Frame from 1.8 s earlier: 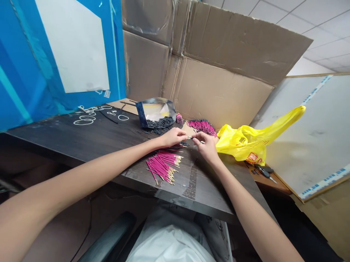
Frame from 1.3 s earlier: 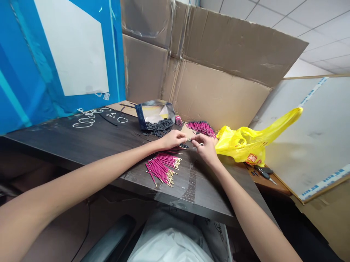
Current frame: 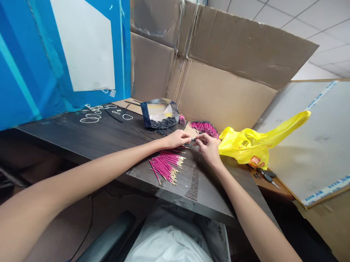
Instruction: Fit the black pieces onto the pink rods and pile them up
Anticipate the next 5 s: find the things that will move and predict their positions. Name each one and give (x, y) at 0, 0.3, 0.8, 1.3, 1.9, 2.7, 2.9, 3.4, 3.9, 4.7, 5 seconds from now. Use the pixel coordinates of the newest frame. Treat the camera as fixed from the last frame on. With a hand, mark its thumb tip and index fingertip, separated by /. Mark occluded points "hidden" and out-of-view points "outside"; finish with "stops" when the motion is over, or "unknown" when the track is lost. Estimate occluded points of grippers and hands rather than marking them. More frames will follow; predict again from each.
right hand: (196, 140)/(196, 140) (196, 140)/(196, 140) (197, 140)/(197, 140) (196, 141)/(195, 141) (193, 145)/(191, 136) (192, 145)/(191, 136) (191, 146)/(190, 136) (192, 143)/(194, 135) (192, 145)/(194, 137) (193, 148)/(191, 148) (195, 147)/(194, 148)

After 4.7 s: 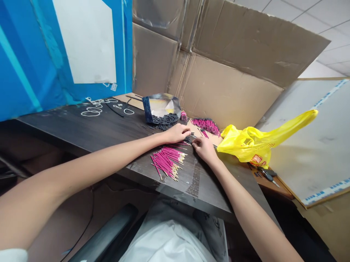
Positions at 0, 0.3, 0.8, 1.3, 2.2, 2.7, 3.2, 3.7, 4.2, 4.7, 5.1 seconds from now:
small black piece: hidden (194, 140) (197, 137) (196, 136) (195, 138) (195, 136) (195, 139) (196, 137) (196, 138) (197, 135) (201, 133)
left hand: (190, 134)/(188, 138) (192, 137)/(186, 141) (193, 138)/(187, 142) (192, 138)/(186, 141) (192, 141)/(188, 143) (193, 137)/(190, 141) (192, 140)/(190, 144) (195, 138)/(190, 142) (194, 139)/(193, 143) (196, 137)/(194, 142) (196, 135)/(191, 141)
right hand: (194, 144)/(191, 144) (196, 143)/(194, 145) (198, 138)/(198, 140) (198, 137)/(198, 140) (196, 139)/(196, 138) (197, 137)/(196, 136) (195, 140)/(197, 140) (195, 137)/(196, 138) (197, 137)/(198, 137) (197, 136)/(198, 137) (201, 134)/(201, 134)

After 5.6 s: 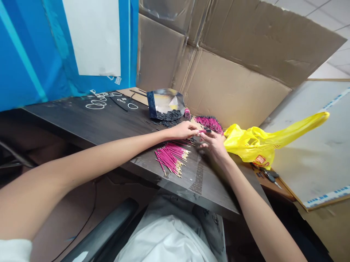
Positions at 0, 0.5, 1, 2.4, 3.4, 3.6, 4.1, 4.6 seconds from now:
pink rod with gold tip: (201, 132) (203, 130) (202, 132) (207, 132) (216, 130) stops
left hand: (200, 133)/(195, 138) (203, 136)/(195, 141) (199, 131)/(198, 136) (196, 136)/(195, 139) (185, 135)/(190, 136) (184, 137)/(189, 137) (184, 135)/(187, 135) (187, 141)/(187, 140)
right hand: (200, 134)/(201, 133) (201, 132)/(202, 135) (207, 128)/(209, 133) (214, 134)/(212, 134) (207, 133)/(206, 132) (198, 137)/(195, 137) (196, 138)/(193, 136) (197, 141)/(194, 141)

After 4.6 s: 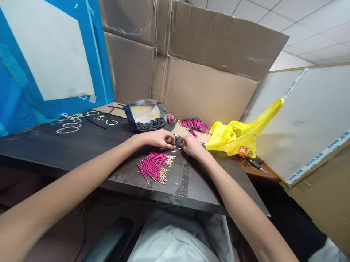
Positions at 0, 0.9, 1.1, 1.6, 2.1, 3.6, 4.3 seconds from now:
pink rod with gold tip: (175, 148) (174, 150) (173, 150) (172, 149) (175, 147) (176, 137) (177, 137)
small black piece: hidden hidden hidden hidden (181, 146) (179, 139) (181, 138)
left hand: (171, 148)/(172, 146) (172, 152)/(172, 151) (170, 153)/(172, 151) (168, 150)/(169, 151) (169, 150)/(169, 150) (174, 139)/(172, 142) (175, 139)/(174, 143)

